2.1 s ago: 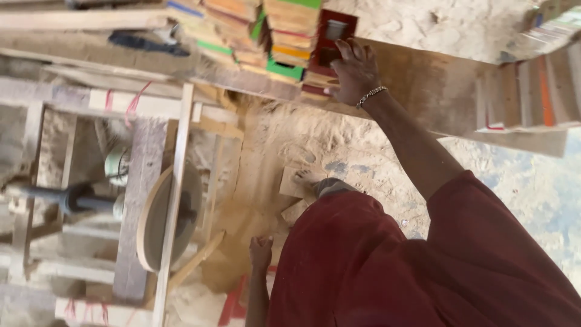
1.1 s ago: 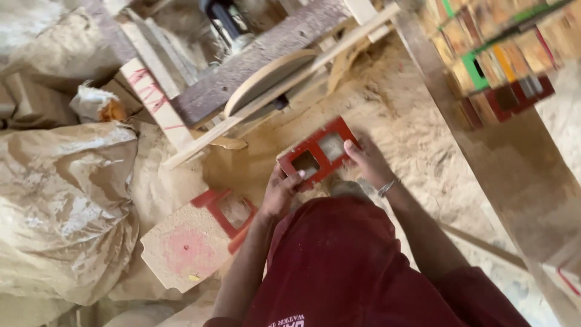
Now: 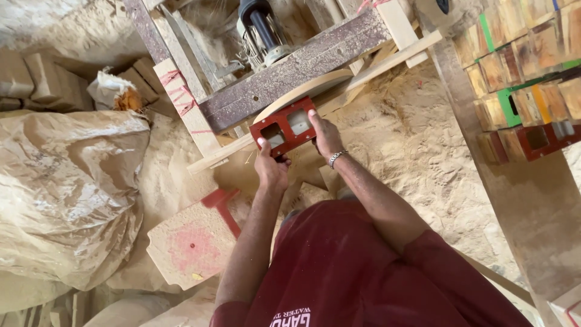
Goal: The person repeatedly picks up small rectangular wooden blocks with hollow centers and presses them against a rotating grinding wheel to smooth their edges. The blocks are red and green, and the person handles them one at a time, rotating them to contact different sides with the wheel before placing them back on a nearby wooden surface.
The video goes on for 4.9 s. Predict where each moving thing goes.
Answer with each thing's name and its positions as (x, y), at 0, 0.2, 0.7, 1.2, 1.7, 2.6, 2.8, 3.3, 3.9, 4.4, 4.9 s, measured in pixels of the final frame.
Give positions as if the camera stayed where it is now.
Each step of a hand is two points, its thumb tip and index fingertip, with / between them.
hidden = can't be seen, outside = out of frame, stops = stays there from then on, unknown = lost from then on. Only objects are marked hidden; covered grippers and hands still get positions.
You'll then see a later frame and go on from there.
red-faced wooden block with two holes: (286, 128) (306, 118) (330, 98) (360, 131) (331, 164) (296, 134) (302, 132) (323, 120) (344, 132) (284, 141) (270, 132)
left hand: (264, 141)/(276, 142) (284, 131)/(295, 133) (311, 111)/(320, 119) (344, 161)/(332, 140) (324, 170)/(316, 155) (284, 136)/(291, 140) (290, 134)/(296, 136) (311, 121)/(303, 130) (323, 126)/(320, 122) (266, 158)/(268, 156) (245, 147)/(260, 142)
right hand: (314, 112)/(314, 130) (335, 105)/(337, 125) (361, 80)/(353, 101) (388, 131)/(379, 100) (344, 150)/(340, 121) (307, 119)/(306, 138) (312, 117)/(311, 138) (335, 104)/(334, 108) (347, 114)/(346, 118) (309, 131)/(303, 145) (292, 116)/(294, 137)

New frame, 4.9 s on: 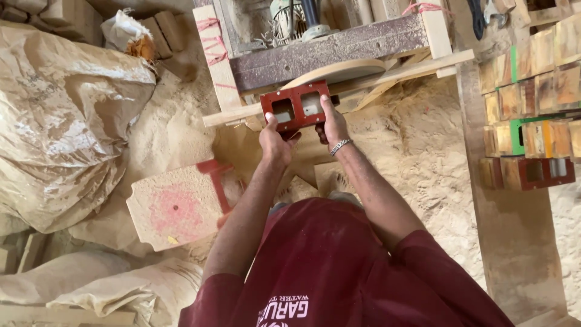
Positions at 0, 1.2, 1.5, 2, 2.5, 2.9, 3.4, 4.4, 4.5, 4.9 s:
red-faced wooden block with two holes: (297, 107) (367, 84) (384, 80) (347, 148) (321, 113) (324, 117) (341, 108) (369, 129) (358, 141) (331, 109)
left hand: (269, 115)/(283, 115) (347, 94)/(348, 101) (359, 95)/(370, 97) (338, 145)/(339, 139) (305, 108)/(318, 112) (311, 114)/(316, 120) (329, 107)/(329, 113) (356, 116)/(357, 107) (337, 131)/(341, 124) (298, 110)/(305, 101)
right hand: (325, 96)/(319, 118) (402, 72)/(389, 93) (421, 68)/(401, 84) (368, 123)/(365, 117) (336, 101)/(327, 109) (339, 102)/(338, 127) (357, 94)/(345, 107) (379, 115)/(372, 120) (370, 131)/(369, 132) (363, 93)/(349, 103)

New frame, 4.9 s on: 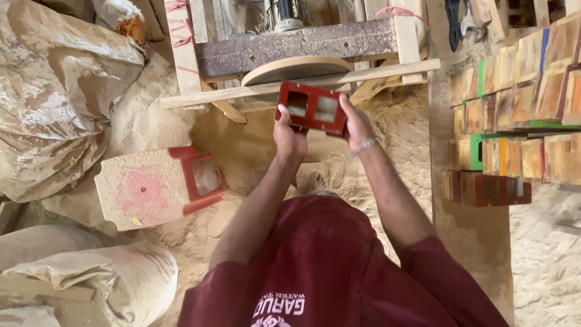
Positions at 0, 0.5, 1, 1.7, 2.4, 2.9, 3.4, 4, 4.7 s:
red-faced wooden block with two holes: (312, 109) (312, 104) (313, 106) (300, 125) (304, 139) (303, 110) (296, 115) (296, 145) (304, 113)
left hand: (279, 108)/(288, 98) (282, 99)/(291, 98) (283, 96)/(292, 96) (277, 101)/(286, 97) (277, 147)/(286, 142) (279, 121)/(293, 119) (271, 120)/(280, 120) (273, 162)/(266, 143) (286, 125)/(298, 122)
right hand: (343, 97)/(331, 105) (341, 92)/(333, 104) (341, 91)/(332, 106) (323, 134)/(318, 134) (328, 121)/(329, 124) (320, 86)/(323, 99) (321, 94)/(330, 112) (325, 148)/(328, 124) (317, 83)/(335, 96)

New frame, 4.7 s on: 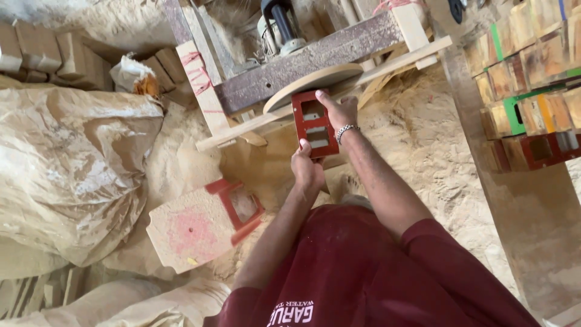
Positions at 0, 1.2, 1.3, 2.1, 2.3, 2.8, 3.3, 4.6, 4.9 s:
red-faced wooden block with two holes: (315, 123) (316, 161) (321, 152) (323, 112) (325, 122) (328, 113) (321, 126) (315, 127) (307, 128)
left hand: (301, 139)/(312, 133) (295, 163)/(287, 142) (296, 158)/(290, 138) (294, 119)/(309, 111) (297, 120)/(310, 117) (301, 117)/(307, 113) (299, 104)/(310, 108) (295, 138)/(309, 134) (283, 132)/(292, 133)
right hand: (320, 91)/(341, 98) (334, 161)/(340, 146) (341, 149)/(345, 140) (341, 95)/(339, 105) (346, 108)/(342, 120) (347, 95)/(353, 109) (343, 121)/(340, 126) (325, 98)/(339, 111) (325, 106)/(333, 125)

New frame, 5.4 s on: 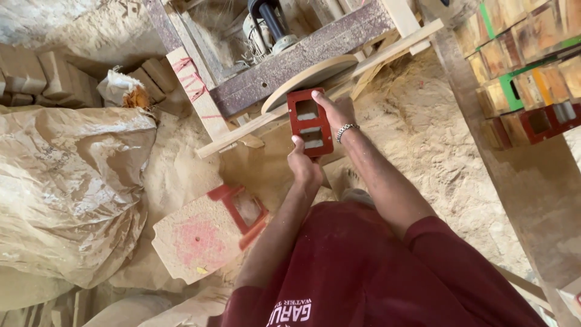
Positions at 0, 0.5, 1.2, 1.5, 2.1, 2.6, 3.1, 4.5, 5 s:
red-faced wooden block with two holes: (310, 123) (312, 128) (326, 134) (311, 113) (301, 90) (317, 83) (343, 58) hidden hidden
left hand: (296, 138)/(307, 133) (297, 137)/(288, 131) (320, 164)/(305, 154) (299, 127)/(307, 125) (291, 98)/(298, 102) (310, 88)/(317, 90) (341, 61)/(346, 61) (395, 180)/(388, 181) (351, 170)/(348, 177)
right hand: (316, 94)/(331, 111) (337, 112)/(329, 123) (366, 130)/(343, 125) (342, 104)/(327, 108) (326, 81)/(316, 90) (345, 68)/(335, 83) (377, 45)/(365, 53) unknown

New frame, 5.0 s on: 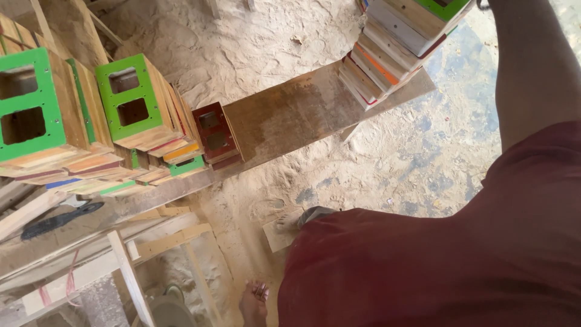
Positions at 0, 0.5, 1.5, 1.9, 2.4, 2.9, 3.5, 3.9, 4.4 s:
green-faced wooden block with two holes: (129, 97) (129, 97) (193, 173) (221, 207) outside outside outside (190, 326) (158, 302)
left hand: (246, 275)/(254, 276) (261, 279)/(265, 280) (281, 314)/(285, 317) (265, 306)/(250, 290) outside outside outside outside outside/(172, 326)

